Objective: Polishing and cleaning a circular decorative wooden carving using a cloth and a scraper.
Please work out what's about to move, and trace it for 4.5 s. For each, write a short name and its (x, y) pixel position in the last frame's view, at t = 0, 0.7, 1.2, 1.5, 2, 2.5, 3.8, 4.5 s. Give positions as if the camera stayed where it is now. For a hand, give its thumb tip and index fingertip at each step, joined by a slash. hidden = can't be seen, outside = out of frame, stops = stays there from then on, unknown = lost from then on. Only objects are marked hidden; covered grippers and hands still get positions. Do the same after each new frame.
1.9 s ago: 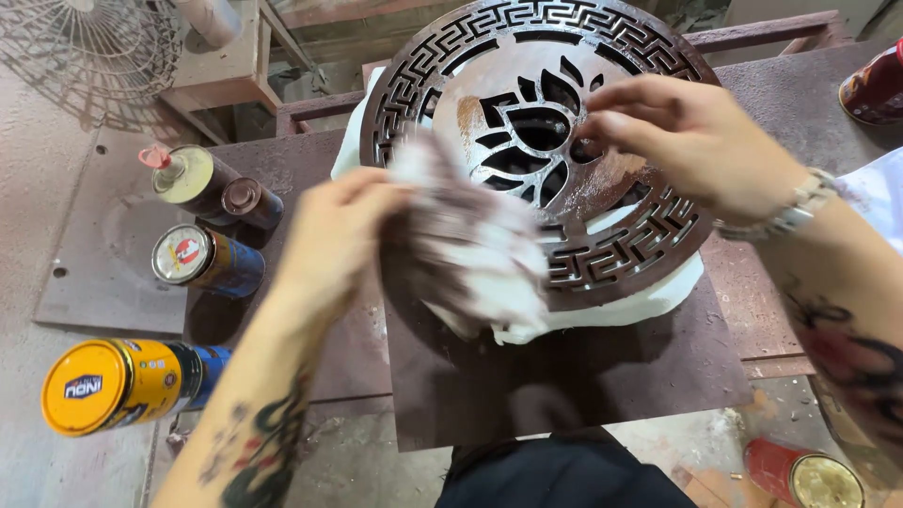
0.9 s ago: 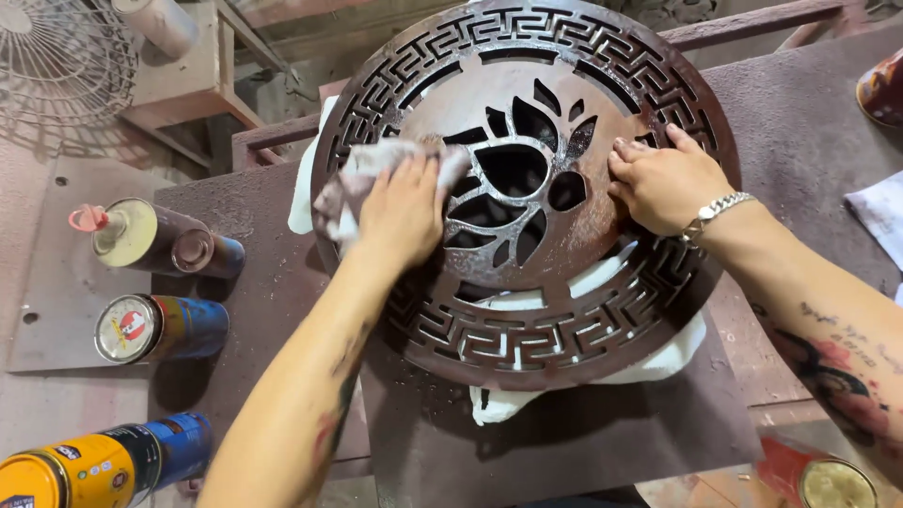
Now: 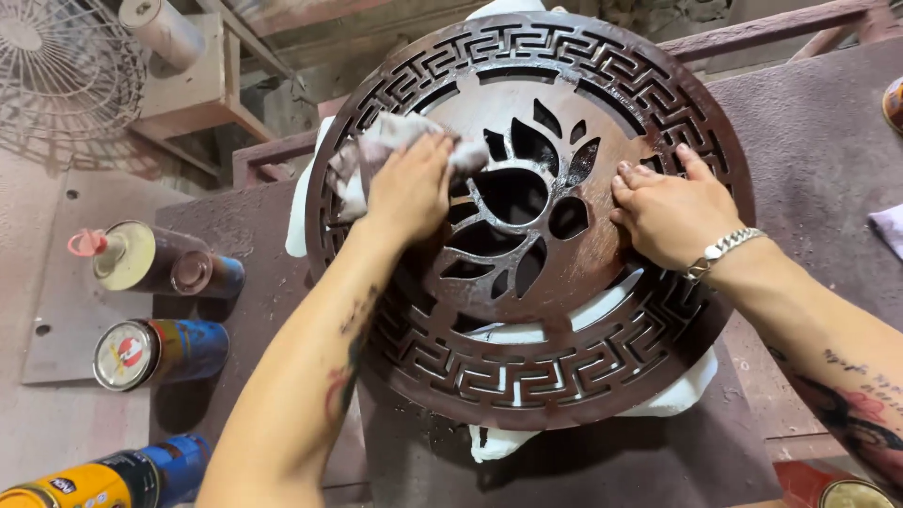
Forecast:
stained white wiping rag: (392, 158) (390, 244) (374, 255) (367, 217) (379, 236) (384, 248) (394, 233) (407, 227)
round wooden lotus carving: (525, 209) (540, 199) (543, 198) (542, 196) (547, 202) (546, 204) (541, 205) (529, 211)
left hand: (453, 172)/(450, 140) (436, 259)/(435, 225) (431, 270)/(414, 225) (437, 225)/(404, 189) (431, 254)/(414, 212) (437, 281)/(424, 239) (433, 281)/(443, 237) (453, 269)/(463, 226)

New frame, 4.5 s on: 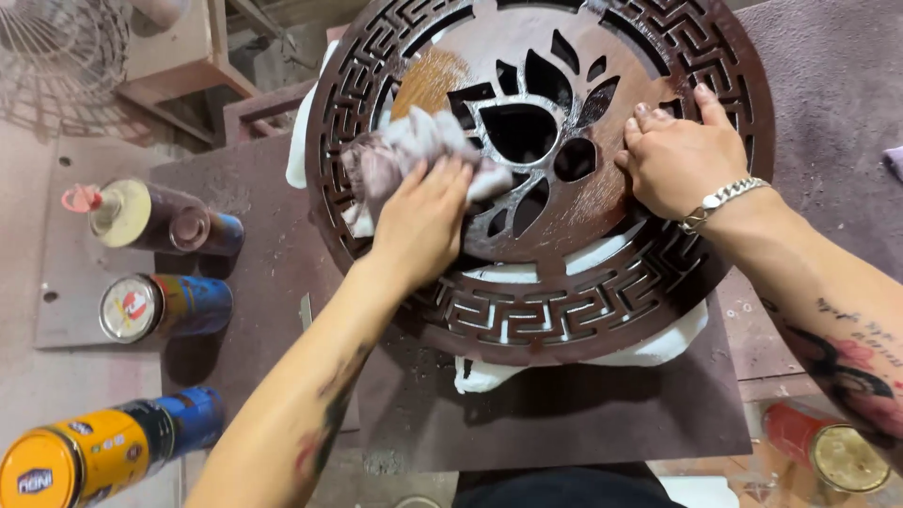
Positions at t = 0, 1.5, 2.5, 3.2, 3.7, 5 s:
stained white wiping rag: (412, 162) (415, 155) (410, 156) (433, 140) (367, 154) (369, 176)
round wooden lotus carving: (539, 150) (555, 139) (549, 135) (540, 149) (539, 141) (551, 138)
left hand: (461, 207)/(470, 160) (466, 187)/(465, 137) (441, 199)/(459, 159) (482, 172)/(506, 137) (417, 180)/(410, 185) (408, 172)/(404, 165)

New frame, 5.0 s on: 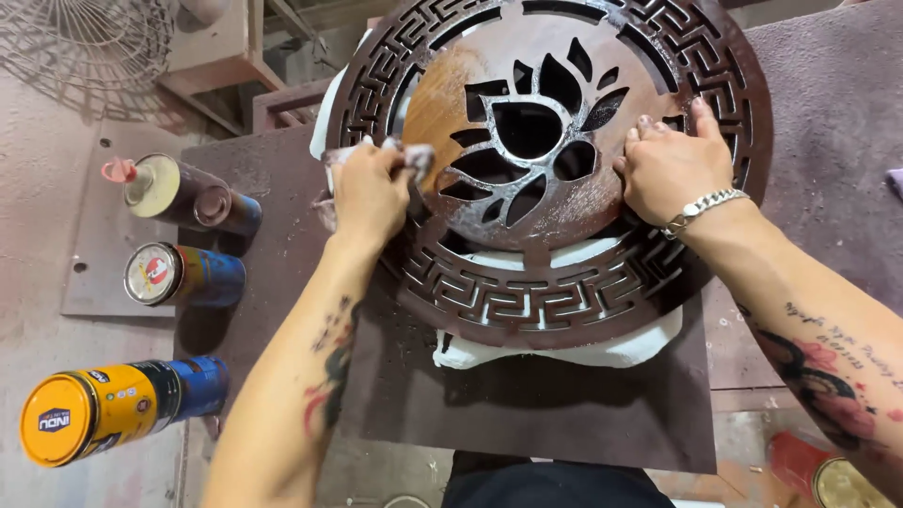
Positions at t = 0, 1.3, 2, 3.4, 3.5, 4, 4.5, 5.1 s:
stained white wiping rag: (372, 172) (368, 166) (353, 208) (363, 195) (368, 177) (368, 160) (384, 128) (406, 69)
left hand: (409, 171)/(406, 164) (408, 151)/(402, 146) (343, 178)/(337, 170) (423, 180)/(423, 176) (415, 152)/(413, 153) (409, 129)/(406, 133) (409, 102)/(410, 95) (471, 52)/(466, 58)

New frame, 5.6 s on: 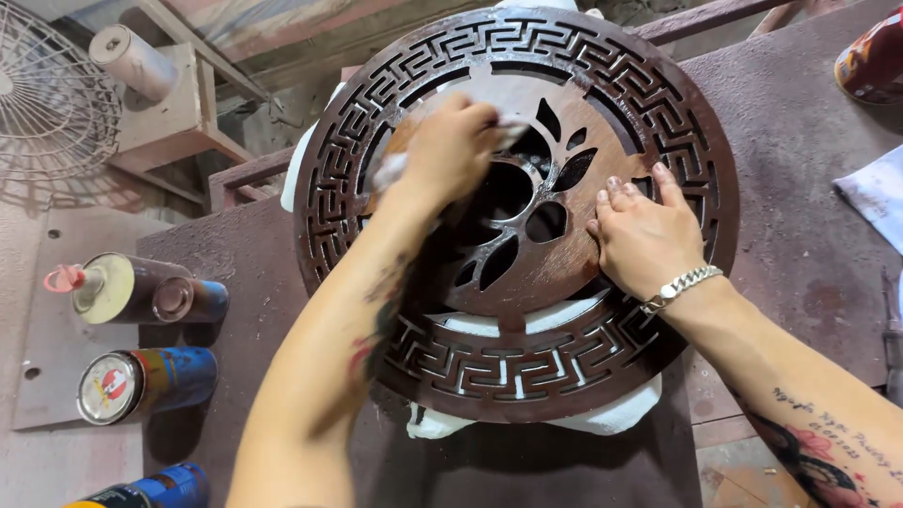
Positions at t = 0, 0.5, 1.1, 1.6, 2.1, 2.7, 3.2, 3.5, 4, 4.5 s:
stained white wiping rag: (430, 158) (437, 136) (438, 147) (435, 159) (442, 158) (454, 183) (223, 460) outside outside outside
round wooden lotus carving: (516, 203) (518, 207) (513, 208) (512, 204) (515, 206) (513, 202) (501, 218) (486, 252) (475, 297) (474, 277)
dark square turntable board: (519, 454) (519, 454) (519, 454) (519, 454) (519, 454) (519, 454) (519, 454) (519, 454) (579, 485) (550, 426)
left hand: (500, 134)/(495, 125) (508, 113)/(503, 113) (507, 113)/(502, 119) (499, 140)/(494, 147) (506, 143)/(500, 150) (499, 170)/(499, 166) (185, 418)/(181, 404) (168, 493)/(164, 478) outside outside
right hand: (587, 223)/(600, 194) (589, 223)/(602, 193) (590, 216)/(602, 184) (586, 215)/(599, 185) (589, 215)/(602, 187) (587, 213)/(599, 183) (590, 212)/(598, 201) (542, 285)/(547, 230) outside outside/(439, 497)

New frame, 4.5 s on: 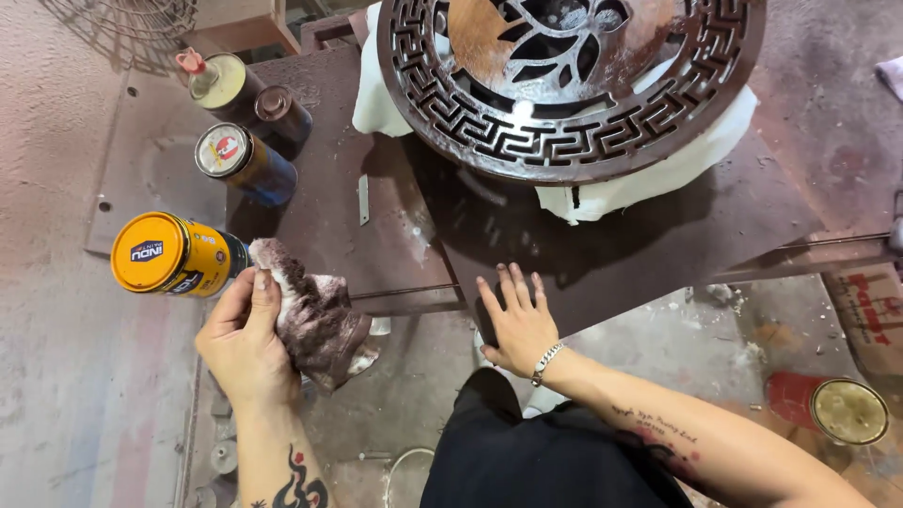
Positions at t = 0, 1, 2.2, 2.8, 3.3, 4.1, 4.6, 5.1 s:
stained white wiping rag: (316, 319) (323, 228) (445, 118) (467, 142) (443, 82) (464, 71) (462, 80) (508, 90)
round wooden lotus carving: (567, 35) (559, 67) (582, 64) (584, 66) (583, 69) (579, 72) (578, 76) (564, 75)
dark square turntable board: (586, 233) (615, 171) stops
left hand: (266, 274)/(259, 270) (287, 185)/(286, 175) (500, 97)/(493, 97) (516, 135)/(515, 135) (515, 69)/(504, 63) (535, 67)/(525, 68) (525, 77)/(519, 77) (468, 56)/(466, 42)
right hand: (487, 353)/(481, 281) (650, 331)/(672, 309) (581, 159)/(581, 143) (584, 159)/(588, 149) (585, 162)/(590, 144) (581, 160)/(588, 144) (582, 161)/(590, 146) (584, 118)/(571, 96)

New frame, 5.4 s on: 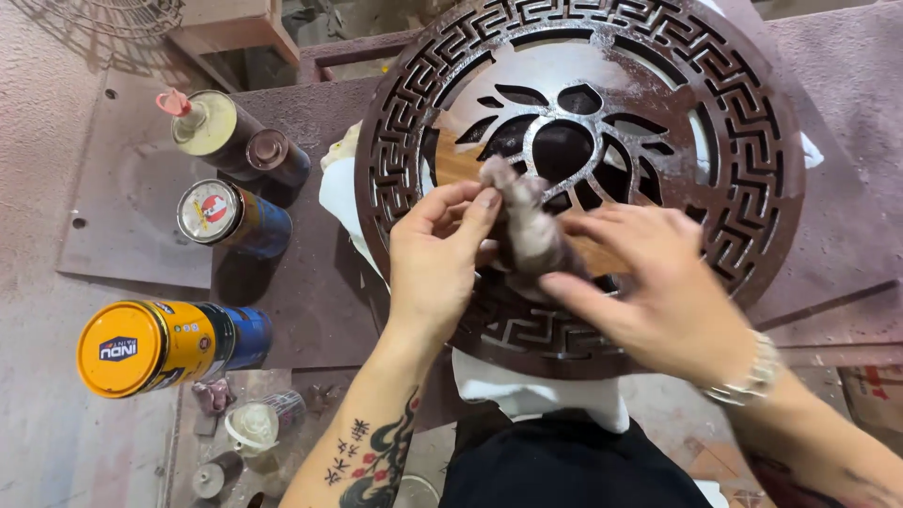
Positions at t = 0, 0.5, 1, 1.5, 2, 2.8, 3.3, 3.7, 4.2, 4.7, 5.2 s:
stained white wiping rag: (525, 233) (567, 258) (561, 271) (410, 143) (447, 162) (463, 140) (470, 138) (484, 131) (486, 154) (476, 148) (487, 139)
left hand: (489, 201)/(490, 192) (449, 242)/(457, 245) (554, 316)/(538, 242) (456, 163)/(460, 147) (512, 169)/(505, 168) (522, 160)/(520, 145) (539, 152)/(531, 146) (541, 154)/(533, 154) (492, 187)/(510, 156) (504, 158)/(513, 161) (523, 148)/(537, 147)
right hand: (558, 284)/(567, 224) (615, 241)/(592, 209) (603, 273)/(586, 178) (596, 251)/(596, 222) (606, 264)/(602, 241) stops

